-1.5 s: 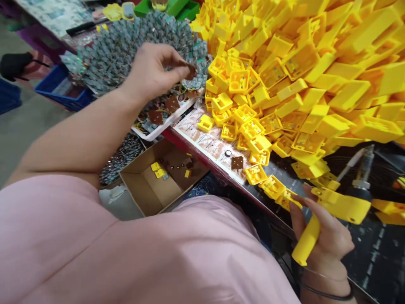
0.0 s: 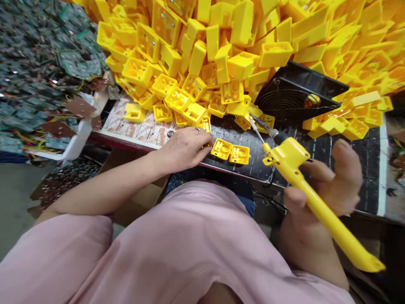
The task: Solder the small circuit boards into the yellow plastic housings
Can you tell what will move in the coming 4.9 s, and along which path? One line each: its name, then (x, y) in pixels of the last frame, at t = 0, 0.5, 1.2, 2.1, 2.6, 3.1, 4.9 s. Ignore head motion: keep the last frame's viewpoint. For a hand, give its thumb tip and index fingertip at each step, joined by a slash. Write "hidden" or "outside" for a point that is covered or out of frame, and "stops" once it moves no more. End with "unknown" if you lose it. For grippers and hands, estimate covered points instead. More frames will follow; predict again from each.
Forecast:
yellow soldering gun: (271, 165) (283, 180) hidden (263, 179) (283, 177) (280, 176) hidden
left hand: (209, 144)/(209, 145) (212, 145)/(208, 148) (211, 145)/(206, 149) (213, 144)/(206, 148) (214, 144)/(206, 148) (212, 144)/(210, 147) (110, 80)/(106, 75)

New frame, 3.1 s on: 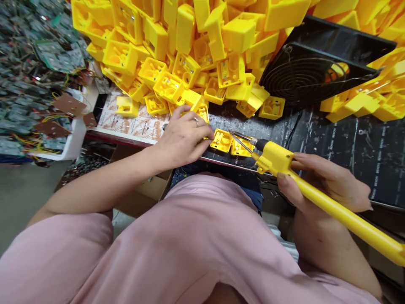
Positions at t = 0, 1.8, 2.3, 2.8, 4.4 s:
yellow soldering gun: (289, 171) hidden hidden (278, 126) (359, 151)
small green and brown circuit board: hidden hidden hidden (155, 77) (269, 141)
left hand: (210, 136)/(209, 140) (93, 71)/(90, 66) (66, 48)/(68, 53) (140, 40)/(131, 57) (261, 115)/(274, 116)

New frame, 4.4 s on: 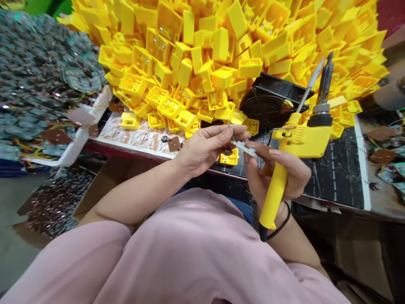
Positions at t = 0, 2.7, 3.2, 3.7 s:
left hand: (237, 130)/(247, 132) (219, 149)/(216, 151) stops

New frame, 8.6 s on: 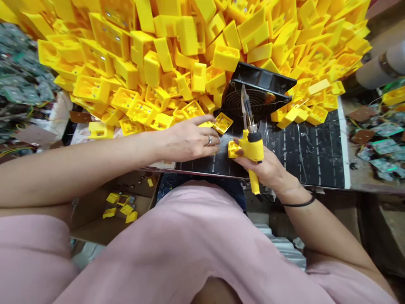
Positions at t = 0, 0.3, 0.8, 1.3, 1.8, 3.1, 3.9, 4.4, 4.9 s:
yellow soldering gun: (252, 154) (253, 141) (249, 150) (234, 148) (237, 153) (227, 151) (189, 144) (206, 146) (230, 168)
yellow plastic housing: (235, 149) (235, 149) (222, 160) (221, 156) (216, 164) (210, 161) (208, 158) stops
yellow plastic housing: hidden (199, 159) (186, 157) (193, 159) stops
yellow plastic housing: hidden (198, 134) (198, 134) (184, 137) (166, 140) (181, 154) stops
left hand: (212, 146)/(214, 154) (198, 154)/(209, 146) (192, 161)/(190, 141) (204, 142)/(201, 128) (159, 144)/(168, 124) (57, 107)/(68, 111) (163, 162)/(171, 139) (170, 156)/(173, 153) (168, 151)/(170, 153)
right hand: (238, 160)/(231, 158) (228, 156)/(234, 146) (219, 169)/(225, 155) (217, 162)/(215, 153) (215, 171)/(214, 159) (214, 163)/(203, 157) (174, 165)/(172, 158) (194, 173)/(191, 150) (223, 170)/(232, 149)

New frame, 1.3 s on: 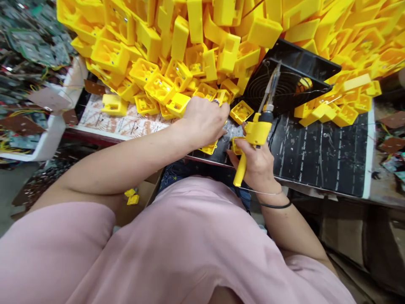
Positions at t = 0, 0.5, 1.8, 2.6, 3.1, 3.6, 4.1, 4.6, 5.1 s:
yellow soldering gun: (254, 138) (257, 143) (250, 138) (214, 121) (235, 125) (252, 155) (244, 162) (232, 163) (239, 163)
yellow plastic housing: (238, 145) (232, 153) (228, 148) (227, 143) stops
yellow plastic housing: (201, 120) (183, 119) (195, 138) stops
left hand: (220, 129)/(219, 115) (179, 119)/(188, 102) (74, 69)/(84, 78) (181, 140)/(190, 119) (188, 136)/(190, 134) (182, 133)/(184, 136) (180, 138)/(183, 140) stops
right hand: (231, 151)/(234, 141) (229, 161)/(232, 146) (228, 152)/(224, 141) (191, 146)/(194, 135) (214, 156)/(217, 128) (243, 158)/(259, 133) (234, 167)/(243, 167) (223, 169)/(237, 170) (234, 168)/(247, 168)

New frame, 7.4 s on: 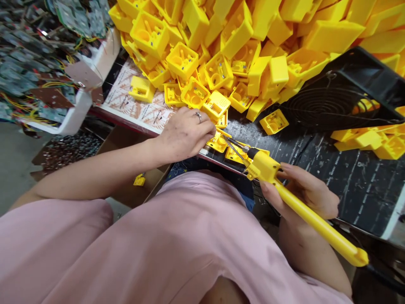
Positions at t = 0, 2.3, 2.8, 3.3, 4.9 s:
yellow soldering gun: hidden (324, 181) (302, 157) (280, 133) hidden
small green and brown circuit board: hidden hidden (67, 43) (163, 105) hidden

